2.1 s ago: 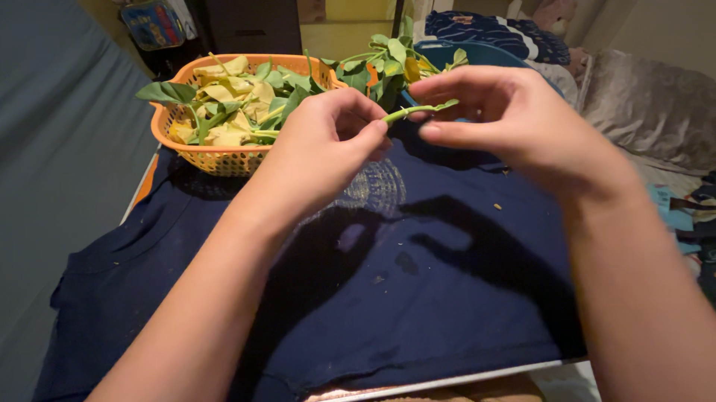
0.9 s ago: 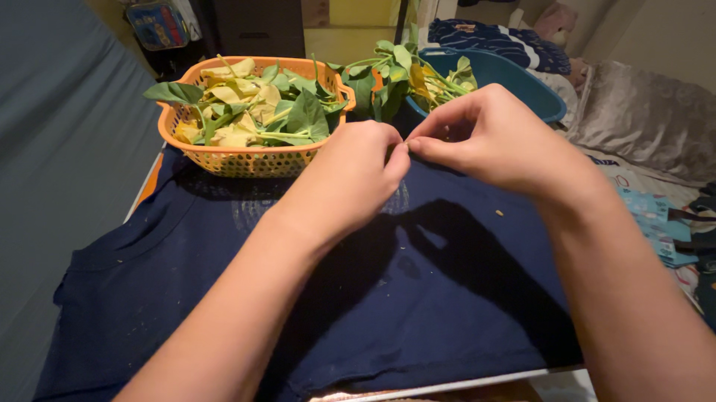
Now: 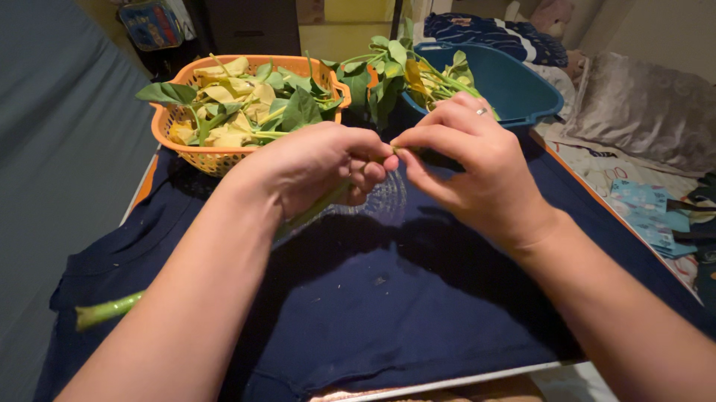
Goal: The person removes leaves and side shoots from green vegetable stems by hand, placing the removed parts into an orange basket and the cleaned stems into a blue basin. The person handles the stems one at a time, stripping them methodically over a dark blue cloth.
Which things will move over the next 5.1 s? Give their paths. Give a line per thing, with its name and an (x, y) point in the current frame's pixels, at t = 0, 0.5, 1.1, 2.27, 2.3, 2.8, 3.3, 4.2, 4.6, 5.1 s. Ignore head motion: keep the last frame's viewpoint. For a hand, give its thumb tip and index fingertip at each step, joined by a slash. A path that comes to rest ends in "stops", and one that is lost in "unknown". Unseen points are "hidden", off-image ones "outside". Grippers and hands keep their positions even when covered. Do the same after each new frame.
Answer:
long bare green stem: (313, 210) (330, 188) (296, 265) (276, 249) (277, 249) (303, 203) (288, 214) (400, 158) (376, 178) (344, 205)
small green stem tip: hidden (417, 115) (443, 132) hidden hidden hidden hidden hidden hidden hidden
left hand: (391, 149)/(388, 165) (385, 138)/(389, 159) (380, 157)/(396, 155) (351, 146)/(368, 138) (350, 149)/(368, 138) (375, 125)/(369, 92) (378, 130)/(379, 143) (408, 161)/(389, 169) (407, 151)/(388, 161) (397, 150)/(393, 178)
right hand: (404, 157)/(405, 144) (436, 115)/(444, 111) (450, 109)/(453, 108) (299, 41)/(309, 54) (309, 35)/(315, 49) (440, 79)/(413, 80) (429, 125)/(411, 99) (416, 165)/(405, 165) (415, 158)/(405, 158) (405, 156)/(402, 152)

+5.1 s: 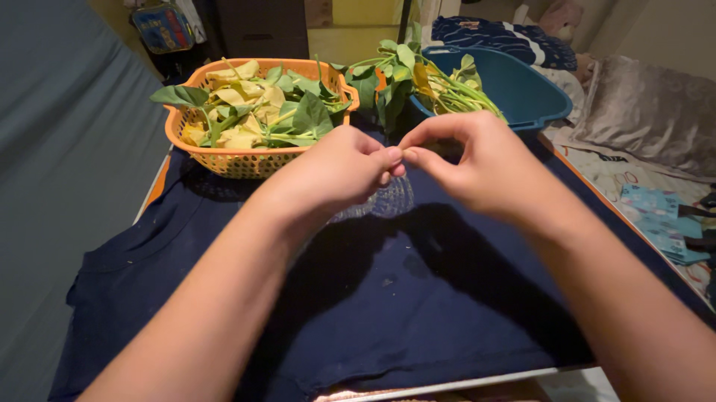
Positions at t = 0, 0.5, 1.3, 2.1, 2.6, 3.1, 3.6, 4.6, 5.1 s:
long bare green stem: (351, 206) (319, 233) (337, 252) (318, 209) (254, 173) (331, 211) (326, 219) (334, 245) (380, 236)
left hand: (404, 152)/(400, 179) (394, 150)/(395, 157) (388, 143)/(396, 142) (391, 139)/(398, 147) (392, 154)/(379, 150) (407, 169)/(390, 201) (386, 184)/(392, 212) (387, 168)/(405, 179) (442, 168)/(455, 180)
right hand: (411, 158)/(408, 153) (415, 140)/(409, 129) (418, 125)/(416, 117) (415, 112)/(414, 104) (404, 145)/(399, 148) (416, 166)/(406, 168) (463, 134)/(446, 135) (305, 101)/(294, 55) (451, 138)/(467, 103)

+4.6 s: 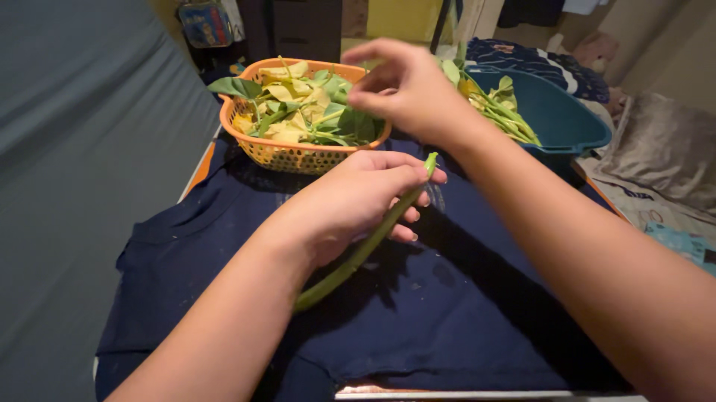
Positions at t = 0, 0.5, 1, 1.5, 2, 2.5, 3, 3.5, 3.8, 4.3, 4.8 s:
long bare green stem: (371, 243) (418, 239) (412, 227) (400, 223) (432, 154) (424, 155) (425, 158) (424, 166) (412, 167) (365, 184) (414, 178)
blue plastic basin: (531, 117) (531, 117) (557, 87) (552, 149) (544, 149) stops
left hand: (433, 173)/(447, 186) (488, 178)/(497, 192) (468, 163)/(482, 177) (453, 166)/(466, 178) (430, 156)/(431, 170) (412, 160)/(406, 172) (403, 171)/(404, 172) (414, 174)/(410, 171) (417, 178)/(405, 169) (370, 113)/(403, 161) (410, 185)/(404, 191)
right hand: (354, 103)/(348, 59) (488, 151)/(506, 119) (493, 157)/(505, 130) (486, 194)/(488, 171) (462, 128)/(446, 137) (462, 130)/(444, 128) (458, 166)/(443, 140) (448, 173)/(437, 160) (428, 175)/(419, 172) (433, 169)/(429, 185) (421, 187)/(411, 179)

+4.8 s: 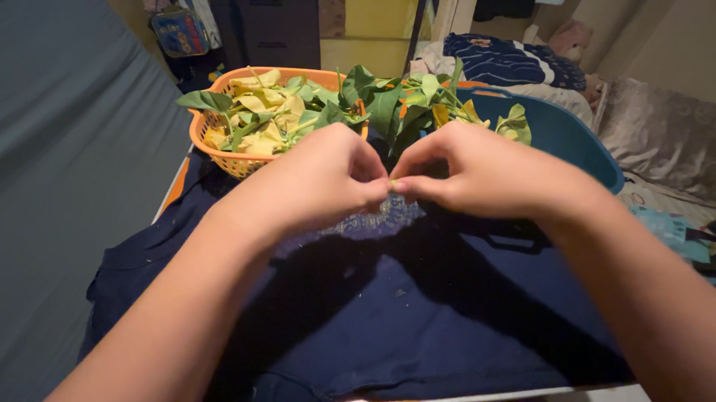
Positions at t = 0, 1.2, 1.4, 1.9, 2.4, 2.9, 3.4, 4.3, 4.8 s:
long bare green stem: (390, 184) (322, 208) (329, 211) (331, 217) (349, 227) (307, 228) (302, 232) (380, 156) (383, 167)
short green stem piece: hidden hidden hidden (498, 133) (428, 110) (267, 94) (241, 143) hidden hidden
left hand: (386, 192)/(382, 197) (390, 170)/(382, 187) (392, 165)/(383, 176) (373, 164)/(378, 188) (351, 171)/(386, 164) (295, 166)/(335, 152) (285, 170)/(319, 157) (349, 110)/(363, 146) (387, 181)/(375, 172)
right hand: (399, 193)/(389, 185) (415, 183)/(403, 170) (423, 174)/(412, 158) (450, 138)/(437, 123) (439, 109)/(442, 98) (290, 94)/(291, 78) (242, 130)/(241, 119) (429, 128)/(421, 111) (400, 179)/(394, 170)

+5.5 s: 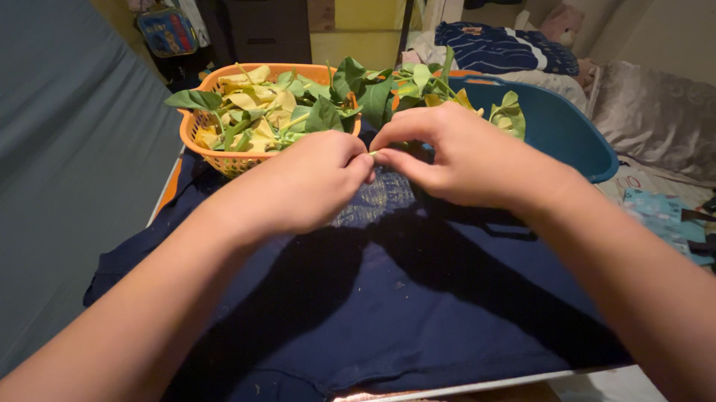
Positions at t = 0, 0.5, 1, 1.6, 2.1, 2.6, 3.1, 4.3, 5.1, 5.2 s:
long bare green stem: (373, 155) (335, 179) (356, 198) (353, 192) (381, 171) (350, 186) (301, 203) (373, 144) hidden hidden
short green stem piece: hidden hidden hidden (443, 94) (431, 140) (406, 95) (324, 47) hidden hidden hidden
left hand: (371, 161)/(360, 178) (366, 143)/(366, 163) (389, 126)/(371, 144) (347, 145)/(366, 146) (356, 133)/(382, 132) (325, 150)/(349, 145) (278, 175)/(305, 169) (359, 121)/(380, 124) (317, 155)/(317, 169) (318, 151)/(319, 167)
right hand: (384, 165)/(377, 155) (392, 147)/(386, 138) (418, 124)/(411, 114) (459, 105)/(447, 94) (434, 126)/(441, 117) (436, 103)/(438, 87) (339, 45)/(341, 31) (385, 117)/(365, 115) (350, 93)/(347, 85) (349, 106)/(343, 96)

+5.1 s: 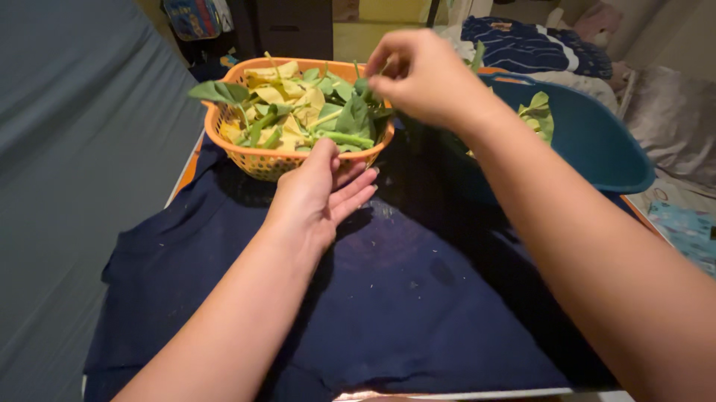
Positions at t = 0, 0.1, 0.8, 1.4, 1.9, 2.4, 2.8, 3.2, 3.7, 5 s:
stem with green and yellow leaves: hidden hidden (510, 117) (510, 117) (509, 109) (606, 52) (450, 75) (392, 97) (387, 105) (386, 106)
left hand: (337, 149)/(336, 163) (339, 145)/(338, 161) (412, 181)/(419, 200) (435, 158)/(440, 173) (438, 164)/(445, 180) (450, 146)/(456, 166) (436, 84)/(452, 95) (364, 122)/(378, 111) (362, 122)/(375, 113) (370, 123)/(374, 139)
right hand: (375, 87)/(373, 78) (372, 100)/(367, 90) (568, 51)/(553, 41) (637, 118)/(629, 102) (525, 142)/(531, 132) (592, 32)/(589, 38) (467, 76)/(445, 79) (567, 59)/(546, 59) (509, 94)/(493, 95) (445, 126)/(435, 132)

